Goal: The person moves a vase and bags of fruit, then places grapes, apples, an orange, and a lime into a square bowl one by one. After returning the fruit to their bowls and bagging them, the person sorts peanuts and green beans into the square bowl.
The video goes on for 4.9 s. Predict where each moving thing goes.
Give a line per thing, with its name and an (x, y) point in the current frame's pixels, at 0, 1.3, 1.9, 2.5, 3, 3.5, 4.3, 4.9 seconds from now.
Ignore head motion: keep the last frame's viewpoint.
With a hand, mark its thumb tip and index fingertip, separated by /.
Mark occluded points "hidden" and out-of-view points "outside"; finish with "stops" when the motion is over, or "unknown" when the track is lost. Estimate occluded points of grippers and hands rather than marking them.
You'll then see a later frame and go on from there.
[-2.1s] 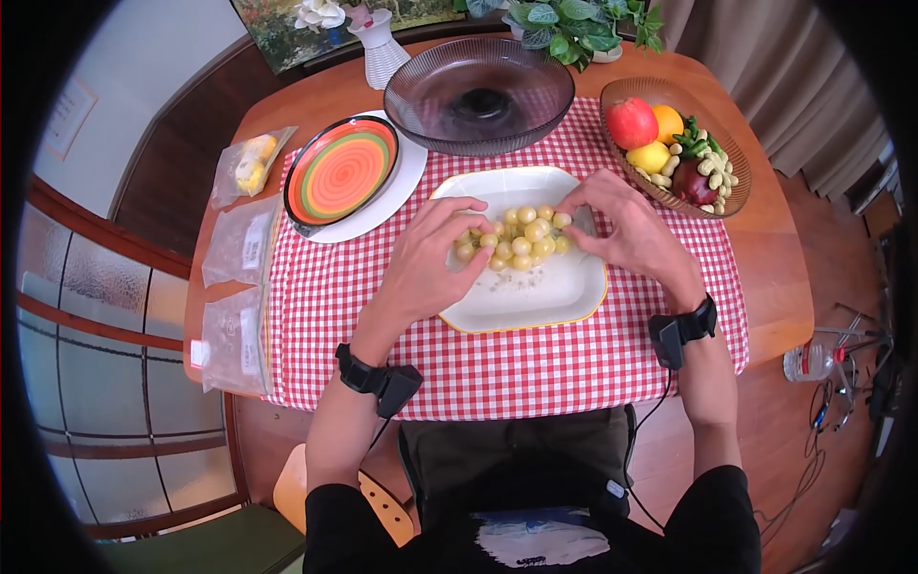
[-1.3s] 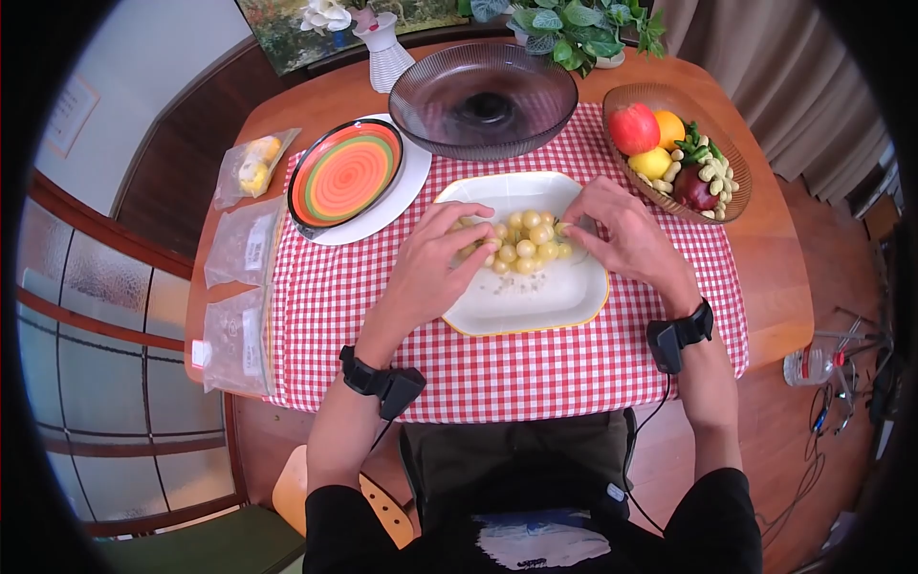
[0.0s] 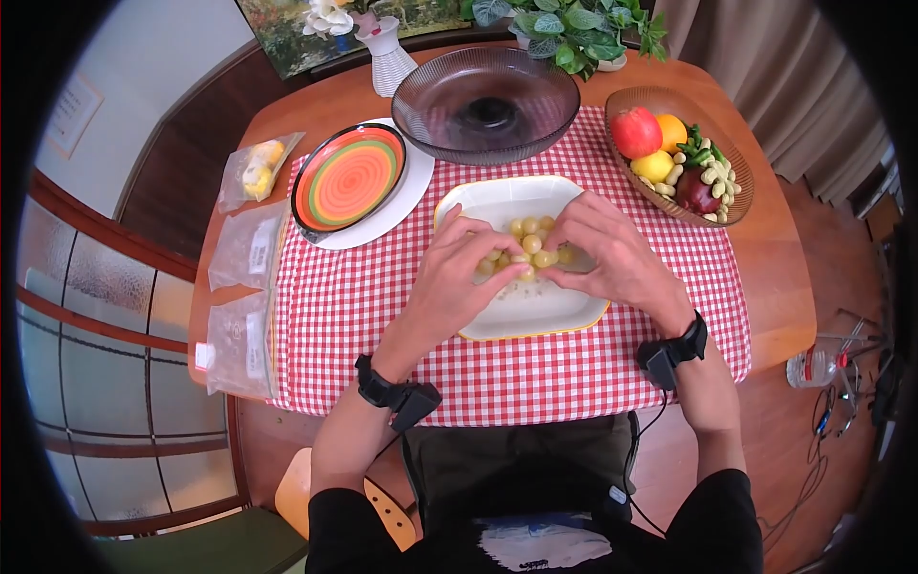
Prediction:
left hand: (519, 272)/(511, 253) (513, 266)/(503, 251) (514, 267)/(504, 261) (515, 266)/(511, 243) (516, 257)/(513, 232) (519, 255)/(516, 236) (524, 263)/(519, 239) (517, 260)/(509, 235)
right hand: (550, 273)/(557, 248) (550, 270)/(559, 247) (549, 272)/(555, 246) (550, 262)/(557, 238) (553, 263)/(559, 236) (552, 263)/(559, 238) (552, 254)/(556, 238) (552, 261)/(553, 233)

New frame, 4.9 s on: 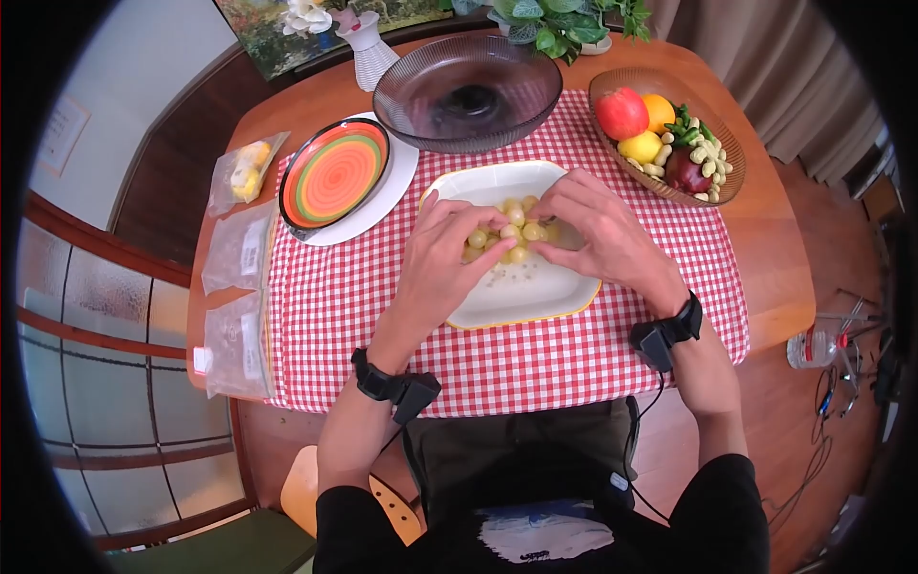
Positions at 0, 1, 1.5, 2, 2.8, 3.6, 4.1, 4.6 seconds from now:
left hand: (503, 246)/(494, 222) (495, 249)/(489, 224) (491, 247)/(488, 225) (491, 246)/(488, 226) (471, 249)/(481, 223) (476, 242)/(474, 223) (451, 240)/(450, 215) (454, 236)/(450, 217)

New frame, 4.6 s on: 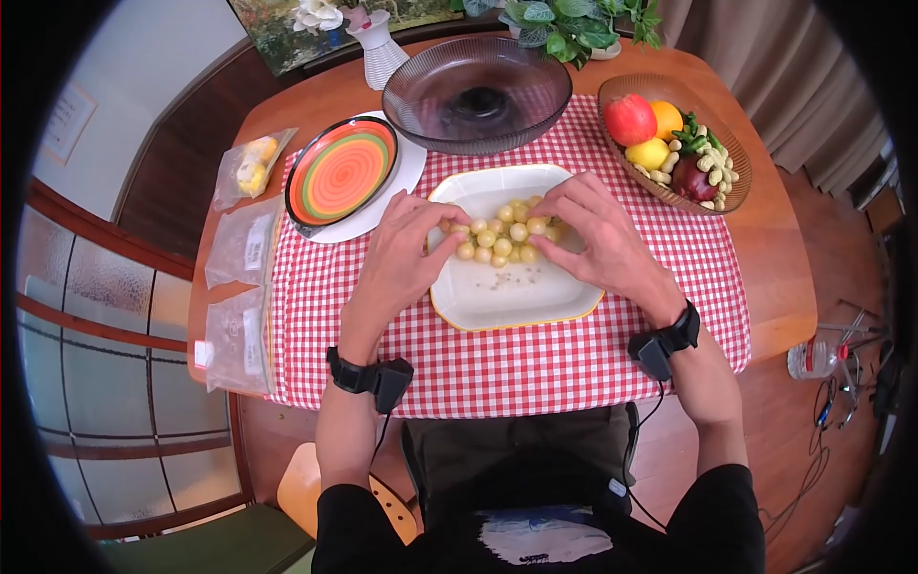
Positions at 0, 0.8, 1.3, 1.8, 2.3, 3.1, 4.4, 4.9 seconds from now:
left hand: (460, 238)/(456, 219) (452, 246)/(450, 219) (452, 240)/(451, 221) (458, 266)/(451, 242) (454, 249)/(458, 228) (463, 239)/(461, 218) (479, 266)/(476, 248) (473, 255)/(469, 237)

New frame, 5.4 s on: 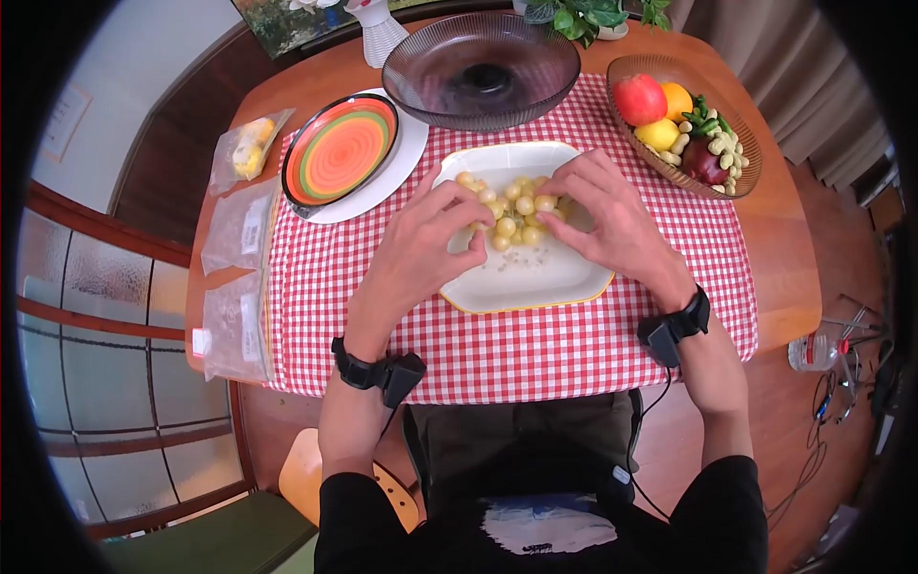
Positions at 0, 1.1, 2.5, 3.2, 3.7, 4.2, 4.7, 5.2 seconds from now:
left hand: (475, 240)/(482, 223) (479, 229)/(469, 209) (494, 229)/(491, 208) (479, 217)/(484, 194) (483, 223)/(485, 200) (480, 225)/(481, 202) (470, 218)/(484, 197) (461, 223)/(472, 207)
right hand: (546, 218)/(548, 195) (548, 217)/(551, 194) (546, 218)/(547, 194) (547, 219)/(548, 196) (546, 220)/(548, 196) (548, 218)/(549, 194) (574, 195)/(562, 173) (567, 205)/(560, 185)

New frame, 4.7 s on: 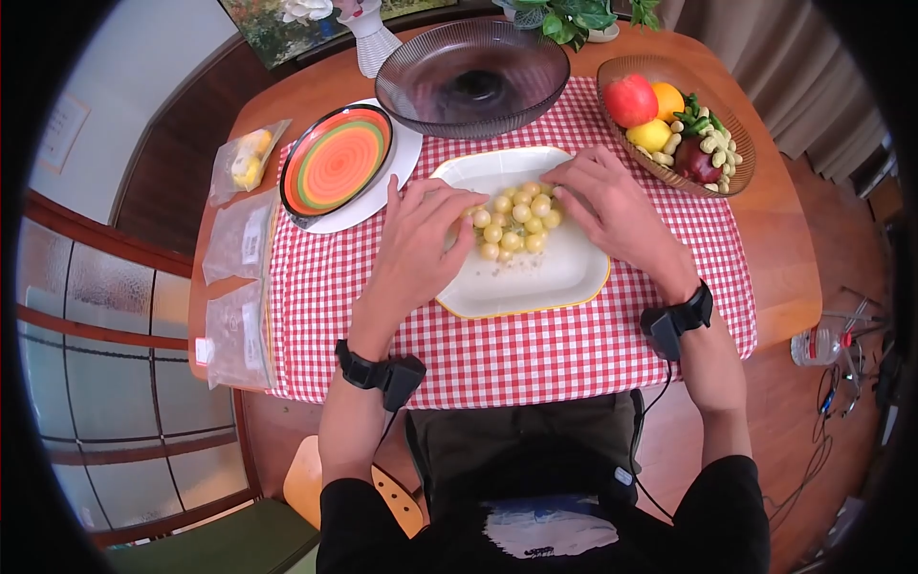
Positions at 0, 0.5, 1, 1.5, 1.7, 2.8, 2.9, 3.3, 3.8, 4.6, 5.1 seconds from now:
bunch of green grapes: (514, 221) (512, 227) (514, 230) (512, 229) (515, 228) (505, 230) (501, 223) (482, 210) (468, 227) (501, 225) (501, 222)
left hand: (464, 224)/(477, 204) (456, 230)/(465, 214) (459, 223)/(466, 208) (463, 222)/(469, 208) (492, 247)/(492, 226) (478, 222)/(476, 201) (477, 222)/(470, 194) (504, 257)/(465, 187) (456, 222)/(453, 175) (489, 234)/(486, 212) (491, 235)/(489, 211)
right hand: (565, 199)/(553, 178) (559, 209)/(552, 189) (560, 206)/(555, 191) (560, 210)/(555, 192) (561, 208)/(557, 188) (537, 196)/(553, 183) (523, 186)/(541, 169) (487, 130)/(524, 118) (472, 135)/(504, 154) (543, 198)/(558, 182) (539, 231)/(539, 207)

